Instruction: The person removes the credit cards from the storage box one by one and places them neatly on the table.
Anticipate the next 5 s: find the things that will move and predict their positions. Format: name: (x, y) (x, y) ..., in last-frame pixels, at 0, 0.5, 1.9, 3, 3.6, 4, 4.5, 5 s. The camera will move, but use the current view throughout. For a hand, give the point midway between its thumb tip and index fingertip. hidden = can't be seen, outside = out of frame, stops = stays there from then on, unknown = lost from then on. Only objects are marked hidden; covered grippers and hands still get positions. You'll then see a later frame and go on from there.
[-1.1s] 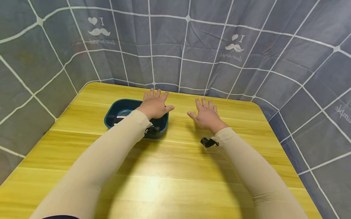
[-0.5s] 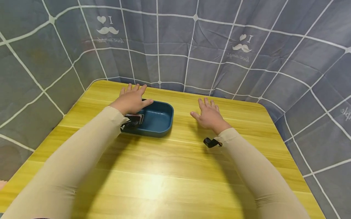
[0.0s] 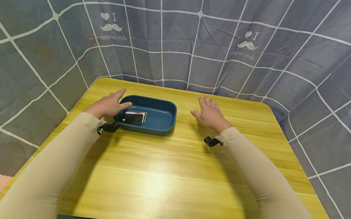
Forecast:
plain black credit card: (132, 120) (132, 120) (132, 120) (132, 120) (132, 120) (143, 130) (148, 125) (147, 118)
left hand: (127, 96) (122, 103) (120, 103) unknown

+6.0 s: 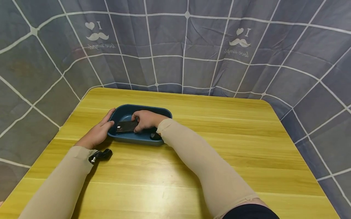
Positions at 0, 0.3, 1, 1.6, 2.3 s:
plain black credit card: (127, 126) (127, 126) (128, 121) (139, 110) (181, 103)
right hand: (131, 126) (130, 125) (132, 119) (144, 108) (186, 102)

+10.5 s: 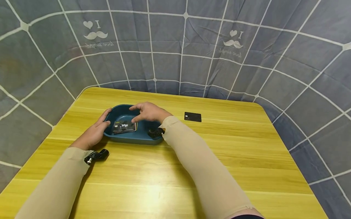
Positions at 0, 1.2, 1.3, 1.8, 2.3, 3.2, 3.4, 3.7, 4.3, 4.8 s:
dark VIP credit card: (124, 126) (124, 126) (126, 125) (127, 125) (127, 123) (126, 123) (126, 121) (126, 122) (125, 118) (126, 114)
right hand: (128, 115) (130, 125) (130, 125) (131, 125) (132, 123) (131, 121) (130, 120) (130, 120) (130, 116) (132, 112)

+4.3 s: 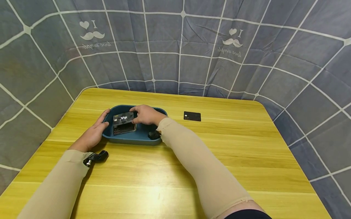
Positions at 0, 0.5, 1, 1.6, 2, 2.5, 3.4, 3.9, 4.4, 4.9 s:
dark VIP credit card: (123, 118) (124, 114) (135, 107) (165, 102) (185, 104) (198, 109) (209, 115) (211, 116) (208, 113) (207, 114)
right hand: (128, 117) (130, 113) (141, 106) (170, 102) (189, 105) (203, 109) (214, 115) (216, 117) (213, 114) (213, 115)

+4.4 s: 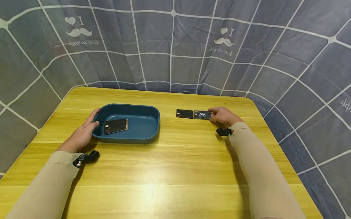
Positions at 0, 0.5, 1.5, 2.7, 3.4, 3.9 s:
right hand: (207, 115) (207, 115) (208, 117) (187, 106) (152, 107) (129, 108)

